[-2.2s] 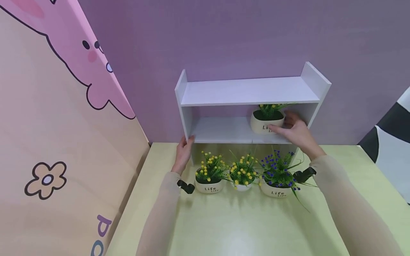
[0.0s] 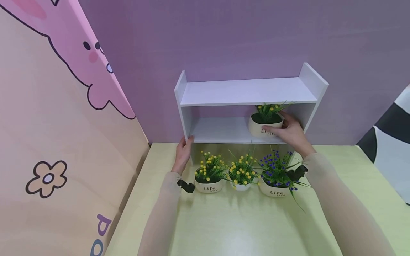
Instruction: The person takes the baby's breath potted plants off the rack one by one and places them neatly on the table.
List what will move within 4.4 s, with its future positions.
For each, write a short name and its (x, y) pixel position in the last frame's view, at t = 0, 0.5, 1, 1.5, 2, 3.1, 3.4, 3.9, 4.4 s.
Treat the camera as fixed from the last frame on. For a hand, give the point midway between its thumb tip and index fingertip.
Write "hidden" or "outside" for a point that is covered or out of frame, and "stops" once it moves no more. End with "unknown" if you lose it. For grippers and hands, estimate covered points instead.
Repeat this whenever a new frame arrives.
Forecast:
yellow baby's breath in oval cream pot: (266, 122) (267, 123) (268, 125) (270, 126) (273, 127) (278, 130) (280, 130) (281, 131) (284, 133)
right hand: (275, 117) (277, 120) (279, 122) (281, 125) (283, 127) (289, 129) (291, 130) (295, 131) (297, 134)

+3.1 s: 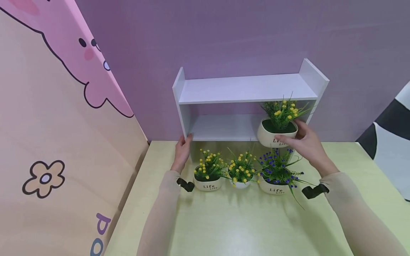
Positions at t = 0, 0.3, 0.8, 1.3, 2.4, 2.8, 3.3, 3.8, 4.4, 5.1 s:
yellow baby's breath in oval cream pot: (278, 127) (279, 128) (281, 129) (284, 131) (290, 134) (295, 135) (304, 137) (312, 140) (319, 143) (324, 146)
right hand: (289, 127) (290, 127) (295, 129) (297, 131) (305, 135) (310, 136) (319, 139) (325, 142) (332, 144) (337, 148)

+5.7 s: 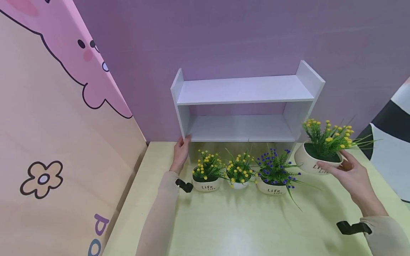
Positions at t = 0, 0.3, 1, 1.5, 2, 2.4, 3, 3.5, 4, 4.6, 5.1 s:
yellow baby's breath in oval cream pot: (321, 151) (321, 154) (322, 160) (318, 166) (318, 171) (316, 175) (313, 177) (313, 177) (312, 178) stops
right hand: (334, 154) (335, 156) (337, 163) (332, 169) (330, 174) (328, 176) (326, 179) (325, 179) (318, 179) (317, 180) (331, 171)

